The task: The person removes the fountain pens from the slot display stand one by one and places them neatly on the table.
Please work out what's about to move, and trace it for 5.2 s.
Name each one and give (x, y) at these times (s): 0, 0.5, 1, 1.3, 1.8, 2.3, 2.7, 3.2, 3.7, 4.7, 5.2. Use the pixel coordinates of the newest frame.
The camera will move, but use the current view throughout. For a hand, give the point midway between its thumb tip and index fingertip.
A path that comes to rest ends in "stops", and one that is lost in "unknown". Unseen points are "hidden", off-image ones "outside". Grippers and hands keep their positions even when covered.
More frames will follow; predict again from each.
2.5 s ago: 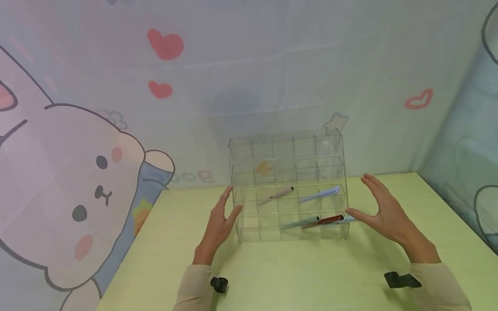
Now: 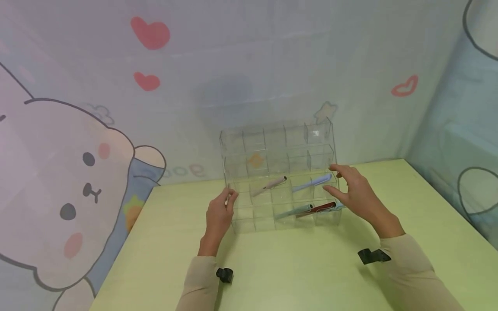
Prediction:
lavender-blue fountain pen: (313, 183) (313, 183) (312, 183) (312, 183) (312, 184) (316, 180) (323, 175) (341, 171) (354, 169) (363, 176) (364, 176)
right hand: (321, 177) (316, 176) (314, 179) (314, 180) (314, 181) (319, 176) (327, 171) (344, 163) (358, 161) stops

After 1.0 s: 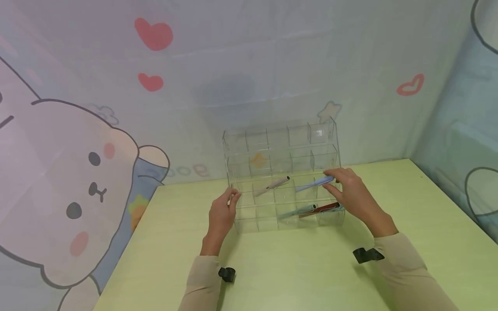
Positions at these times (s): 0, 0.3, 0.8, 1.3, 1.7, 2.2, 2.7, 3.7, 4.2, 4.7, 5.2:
lavender-blue fountain pen: (315, 183) (315, 183) (315, 184) (319, 180) (326, 175) (345, 171) (358, 170) (366, 176) (368, 176) (364, 180) (350, 189)
right hand: (317, 179) (317, 180) (317, 181) (322, 176) (331, 171) (347, 164) (362, 161) (365, 162) (365, 162) (364, 162) (347, 169)

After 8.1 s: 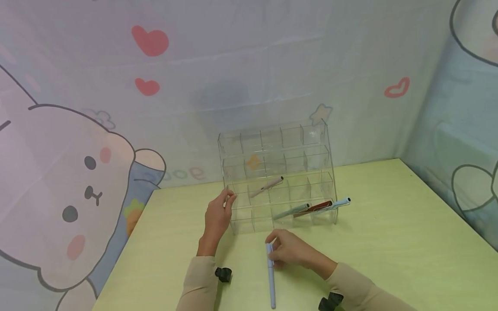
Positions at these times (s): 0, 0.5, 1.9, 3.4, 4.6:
right hand: (264, 244) (264, 250) (262, 255) (265, 230) (282, 189)

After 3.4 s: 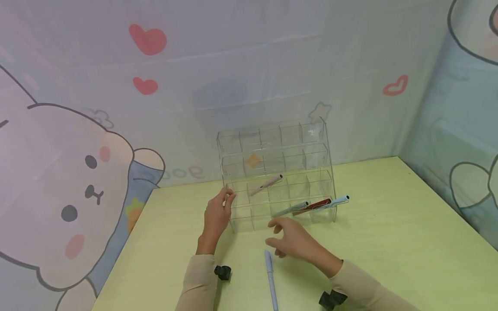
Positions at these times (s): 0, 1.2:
right hand: (264, 228) (281, 188)

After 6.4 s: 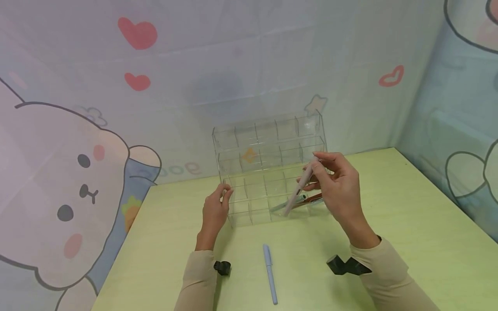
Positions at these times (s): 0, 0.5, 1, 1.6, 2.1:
pale pink fountain pen: (300, 187) (301, 189) (297, 196) (292, 204) (285, 215)
right hand: (307, 159) (307, 160) (298, 168) (289, 179) (280, 191)

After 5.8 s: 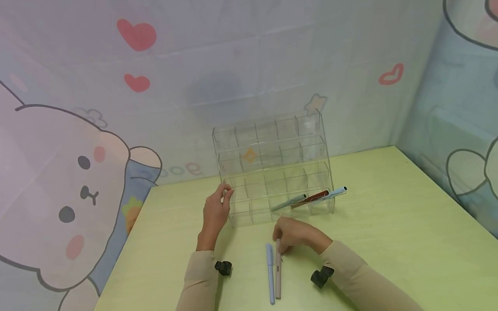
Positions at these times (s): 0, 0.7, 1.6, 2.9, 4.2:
right hand: (274, 241) (272, 243) (271, 245) (288, 200) (326, 174)

